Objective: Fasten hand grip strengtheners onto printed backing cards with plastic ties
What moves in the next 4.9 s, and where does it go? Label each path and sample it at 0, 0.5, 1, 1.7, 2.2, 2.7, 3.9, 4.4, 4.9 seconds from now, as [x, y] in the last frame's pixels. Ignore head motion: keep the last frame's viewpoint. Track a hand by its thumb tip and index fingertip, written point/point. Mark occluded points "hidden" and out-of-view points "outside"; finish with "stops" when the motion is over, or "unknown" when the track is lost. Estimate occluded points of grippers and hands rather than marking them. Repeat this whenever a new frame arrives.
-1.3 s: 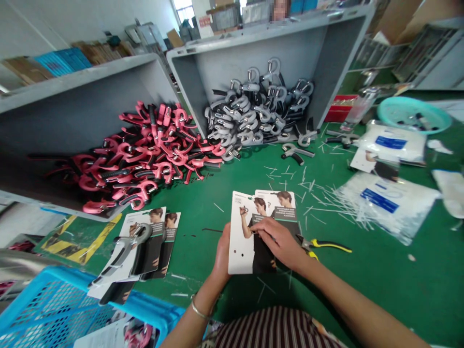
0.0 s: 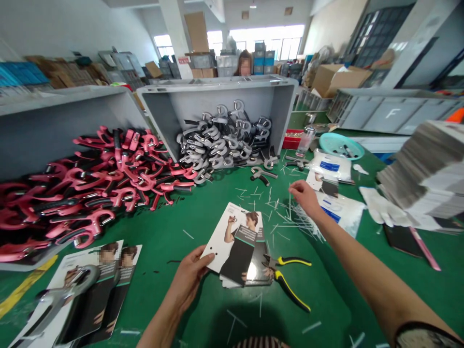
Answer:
printed backing card: [233, 244] [237, 256] [239, 253] [256, 289] [258, 299] [261, 300] [245, 298] [241, 248] [241, 251]
grey hand grip strengthener: [261, 175] [261, 175] [261, 175] [261, 175] [261, 175] [261, 175] [261, 175] [261, 174] [251, 203]
white plastic tie: [290, 201] [290, 201] [256, 236] [255, 231] [247, 243] [246, 243] [229, 256] [224, 263] [232, 276]
left hand: [215, 253]/[217, 245] [217, 244]/[220, 240] [220, 239]/[226, 234] [230, 251]/[234, 250] [222, 289]/[226, 287] [228, 274]/[232, 275] [221, 261]/[222, 255] [224, 263]/[219, 252] [197, 254]/[199, 245]
right hand: [290, 190]/[290, 189] [283, 205]/[282, 207] [238, 236]/[234, 237] [240, 248]/[242, 249] [239, 254]/[240, 256] [239, 253]/[239, 253] [240, 256]/[239, 257] [266, 175]/[266, 172] unknown

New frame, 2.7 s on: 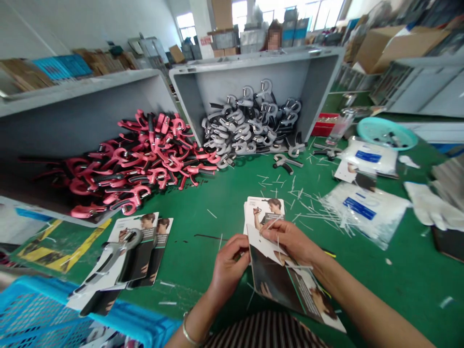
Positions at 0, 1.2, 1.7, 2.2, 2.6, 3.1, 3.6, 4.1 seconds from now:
printed backing card: [284, 277] [268, 273] [262, 231] [262, 234] [262, 234] [262, 234] [261, 242] [258, 242]
grey hand grip strengthener: [285, 163] [285, 163] [284, 162] [273, 189] [259, 227] [261, 232] stops
white plastic tie: [272, 224] [255, 234] [246, 241] [253, 254] stops
left hand: [252, 251]/[256, 252] [245, 238]/[244, 234] [245, 242]/[240, 232] [222, 231]/[222, 223] [247, 225]/[251, 216] [258, 216]/[263, 214] [264, 224]/[265, 226] [263, 226]/[265, 226]
right hand: [263, 233]/[262, 234] [265, 237]/[263, 237] [289, 163]/[290, 160] unknown

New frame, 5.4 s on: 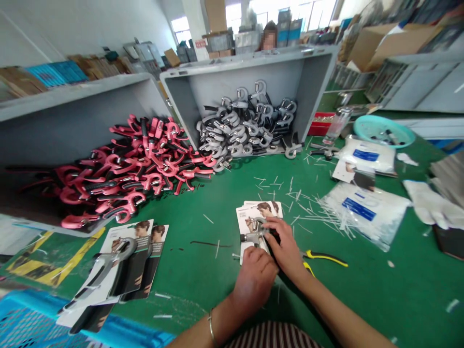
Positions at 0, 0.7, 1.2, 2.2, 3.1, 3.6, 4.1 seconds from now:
printed backing card: [258, 235] [261, 240] [261, 240] [261, 240] [259, 242] [265, 242] [271, 244]
grey hand grip strengthener: [258, 237] [259, 239] [258, 240] [259, 239] [259, 240] [262, 241] [267, 241]
white plastic tie: hidden [243, 257] [253, 255] [255, 257] [257, 260] [264, 264] [269, 267]
left hand: [276, 271]/[279, 273] [243, 260]/[240, 250] [250, 258]/[253, 251] [253, 259]/[253, 256] [258, 268]/[258, 262] [254, 264]/[255, 256] [260, 260]/[255, 254]
right hand: [270, 232]/[265, 227] [262, 261]/[265, 265] [262, 262]/[262, 264] [262, 259]/[263, 262] [259, 260]/[259, 262] [275, 268]/[275, 272] [311, 285]/[310, 252]

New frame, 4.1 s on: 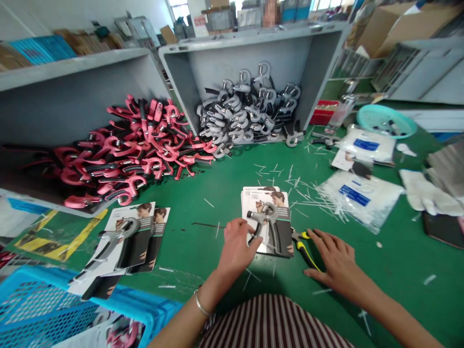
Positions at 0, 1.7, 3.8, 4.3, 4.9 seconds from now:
printed backing card: [269, 224] [269, 234] [148, 238] stops
grey hand grip strengthener: [266, 221] [269, 228] [143, 240] stops
yellow and black pliers: [307, 246] [283, 264] [300, 244] stops
left hand: [258, 239]/[254, 233] [252, 227]/[248, 215] [217, 243]/[220, 232] [237, 256]/[241, 249] [206, 172]/[207, 158]
right hand: [304, 263]/[305, 234] [289, 274]/[286, 268] [347, 260]/[336, 249] unknown

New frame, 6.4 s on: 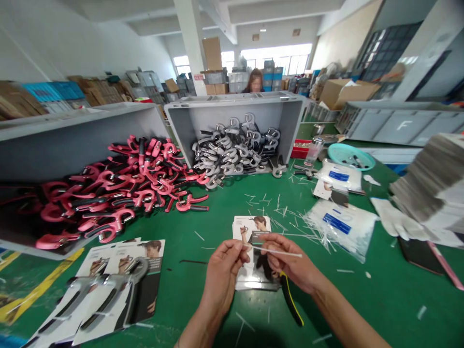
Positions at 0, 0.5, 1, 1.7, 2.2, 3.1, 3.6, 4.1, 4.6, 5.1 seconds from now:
printed backing card: [254, 249] [252, 252] [235, 250] [233, 263] [230, 256] [234, 273] [233, 272] [231, 266] [231, 262] [225, 264]
white plastic tie: [276, 251] [277, 248] [276, 240] [253, 248] [250, 253] [241, 256] [241, 260] [238, 252] [233, 254] [235, 260]
left hand: [241, 246]/[241, 249] [240, 253]/[229, 240] [221, 251]/[220, 245] [218, 262]/[218, 251] [215, 252]/[218, 243] [222, 289]/[235, 279] [227, 272]/[237, 266] [225, 275]/[234, 270] [223, 270]/[233, 264] [213, 257]/[217, 249]
right hand: [269, 251]/[261, 242] [270, 247]/[267, 252] [270, 245]/[268, 245] [243, 250]/[241, 248] [241, 254]/[237, 253] [240, 256]/[236, 258] [240, 261]/[235, 262] [241, 255]/[234, 255] [241, 255]/[232, 257] [234, 262]/[230, 265]

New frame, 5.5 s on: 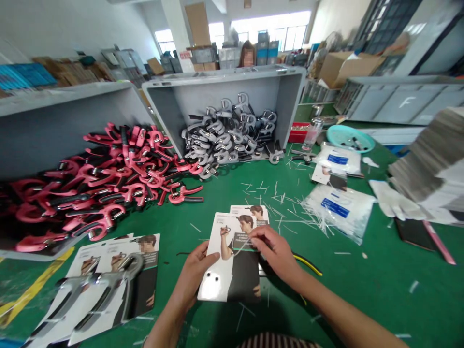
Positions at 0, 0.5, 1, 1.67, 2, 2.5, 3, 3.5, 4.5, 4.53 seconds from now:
printed backing card: [231, 259] [247, 257] [243, 258] [242, 245] [242, 242] [239, 259] [255, 279] [259, 289] [260, 297] [260, 297]
white plastic tie: [245, 245] [250, 265] [247, 265] hidden hidden hidden hidden hidden hidden hidden
white plastic tie: hidden hidden hidden hidden [294, 209] [297, 202] [267, 244] [264, 238] [248, 244] [247, 244]
left hand: [221, 252]/[222, 241] [240, 257]/[238, 246] [233, 254]/[232, 244] [231, 254]/[229, 247] [230, 258]/[227, 247] [217, 242]/[219, 243] [237, 242]/[239, 248] [232, 232]/[247, 251] [229, 264]/[238, 265] [229, 265]/[239, 267]

